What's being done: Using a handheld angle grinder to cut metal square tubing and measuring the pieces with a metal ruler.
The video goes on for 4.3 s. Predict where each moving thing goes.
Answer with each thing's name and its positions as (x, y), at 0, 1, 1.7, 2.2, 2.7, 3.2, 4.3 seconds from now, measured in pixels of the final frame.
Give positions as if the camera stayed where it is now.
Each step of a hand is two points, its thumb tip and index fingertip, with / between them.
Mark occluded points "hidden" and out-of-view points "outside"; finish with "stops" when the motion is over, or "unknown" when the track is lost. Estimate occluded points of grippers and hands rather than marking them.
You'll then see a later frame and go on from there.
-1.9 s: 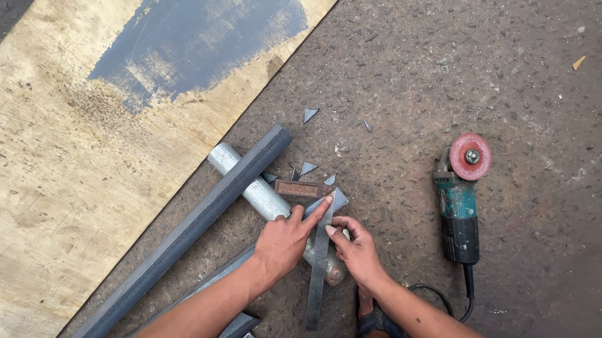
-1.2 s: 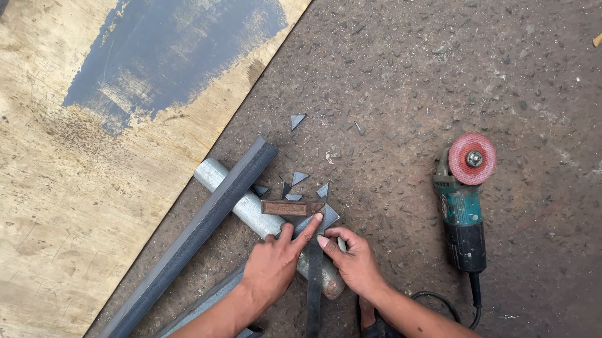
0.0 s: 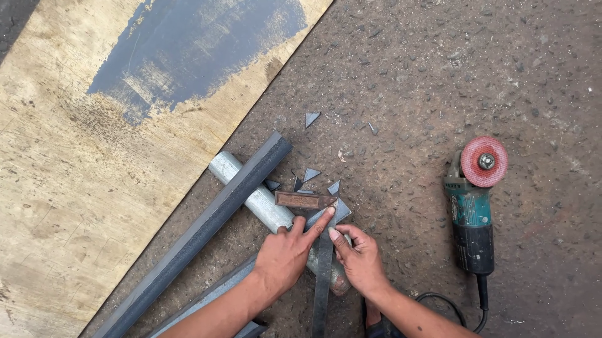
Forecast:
white chalk piece: (347, 238) (381, 220) (358, 215) (355, 216) (348, 206) (343, 205) (343, 204)
right hand: (331, 236)/(328, 235) (388, 231)/(380, 211) (355, 226)/(358, 208) (355, 225)/(359, 213) (352, 212)/(353, 204) (345, 211)/(345, 202) (349, 212)/(347, 201)

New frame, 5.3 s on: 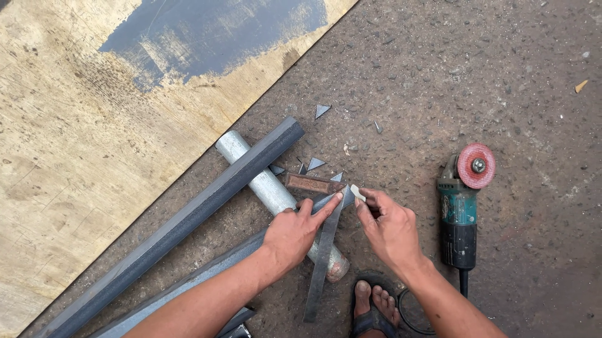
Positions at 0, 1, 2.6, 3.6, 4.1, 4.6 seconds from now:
teal angle grinder: (459, 208) (459, 208) hidden hidden hidden (542, 216)
metal try square ruler with brown handle: (328, 232) (326, 235) hidden hidden hidden (516, 275)
white chalk piece: (357, 192) (343, 251) hidden hidden hidden (507, 310)
shorter grey steel angle bar: (232, 256) (232, 256) (231, 299) (237, 277) stops
left hand: (302, 232)/(336, 196) (303, 234)/(338, 196) (258, 300)/(254, 258) outside (300, 332)/(306, 323) outside/(483, 265)
right hand: (363, 202)/(360, 192) (346, 251)/(342, 246) unknown

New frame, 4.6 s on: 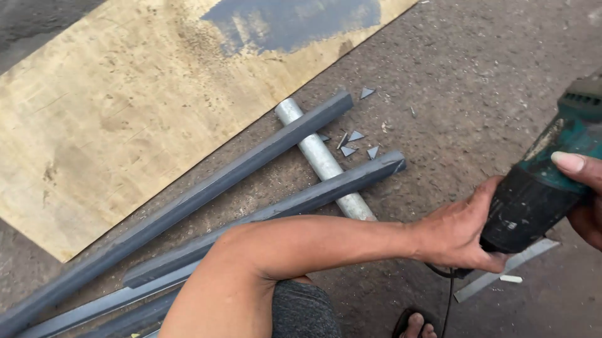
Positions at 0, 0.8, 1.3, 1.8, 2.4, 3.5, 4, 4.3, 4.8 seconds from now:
teal angle grinder: (555, 169) (508, 205) outside (499, 174) (483, 183) (451, 173) (442, 185) stops
shorter grey steel angle bar: (273, 214) (296, 209) (295, 205) (331, 225) (345, 215) (344, 201) stops
left hand: (506, 264)/(510, 173) (378, 232)/(375, 184) (301, 220)/(296, 198) (335, 241)/(323, 227) (324, 192)/(303, 171) (348, 210)/(339, 204) stops
right hand: (559, 154)/(547, 213) (478, 199)/(495, 200) outside (480, 183)/(499, 174) (460, 192)/(472, 181) (432, 190)/(444, 178) (424, 200)/(435, 189) stops

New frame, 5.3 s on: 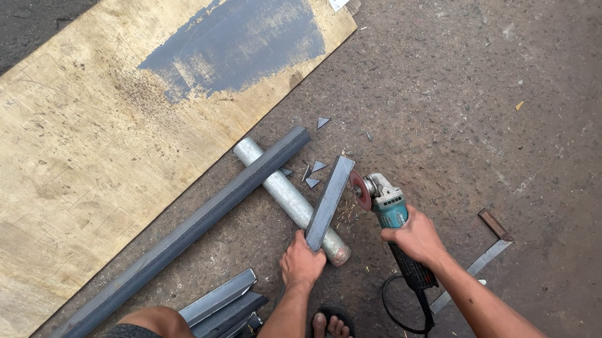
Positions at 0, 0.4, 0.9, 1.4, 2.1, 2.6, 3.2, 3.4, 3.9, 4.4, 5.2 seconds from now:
teal angle grinder: (397, 223) (399, 220) (401, 219) (401, 214) (397, 210) (396, 209) (396, 205) (397, 204) (396, 200) (394, 198) (390, 192)
right hand: (386, 238)/(393, 223) (388, 236)/(393, 218) (390, 233)/(404, 199) (392, 231)/(399, 217) (389, 227)/(396, 214) (389, 227)/(393, 211) (388, 222)/(396, 208) (385, 219)/(391, 202) (383, 216)/(404, 191) (386, 215)/(391, 204) (381, 209)/(389, 200)

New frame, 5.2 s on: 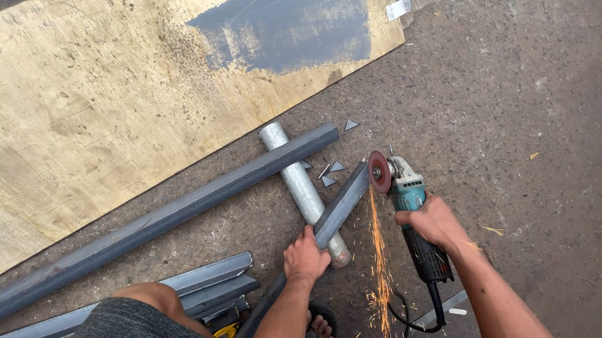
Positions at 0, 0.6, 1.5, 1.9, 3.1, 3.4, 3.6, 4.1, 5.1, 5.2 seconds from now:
right hand: (400, 222)/(410, 216) (399, 219)/(413, 216) (404, 233)/(413, 224) (397, 230)/(405, 222) (399, 222)/(411, 218) (391, 227)/(409, 211) (388, 234)/(409, 217) (389, 223)/(408, 208) (399, 229)/(417, 224) (398, 229)/(411, 228)

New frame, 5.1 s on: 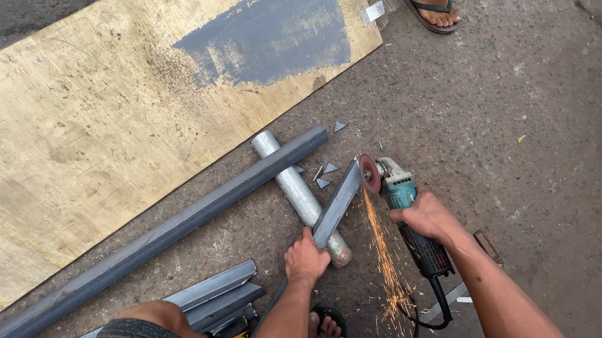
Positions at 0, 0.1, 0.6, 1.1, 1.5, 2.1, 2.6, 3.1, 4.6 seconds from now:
teal angle grinder: (406, 205) (408, 208) (409, 214) (408, 216) (408, 219) (404, 211) (401, 213) (400, 214) (401, 206)
right hand: (393, 220)/(410, 214) (393, 221)/(405, 218) (397, 230)/(409, 220) (396, 233)/(402, 221) (394, 242)/(405, 223) (390, 232)/(402, 214) (389, 238)/(403, 217) (390, 239)/(402, 220) (385, 230)/(399, 212)

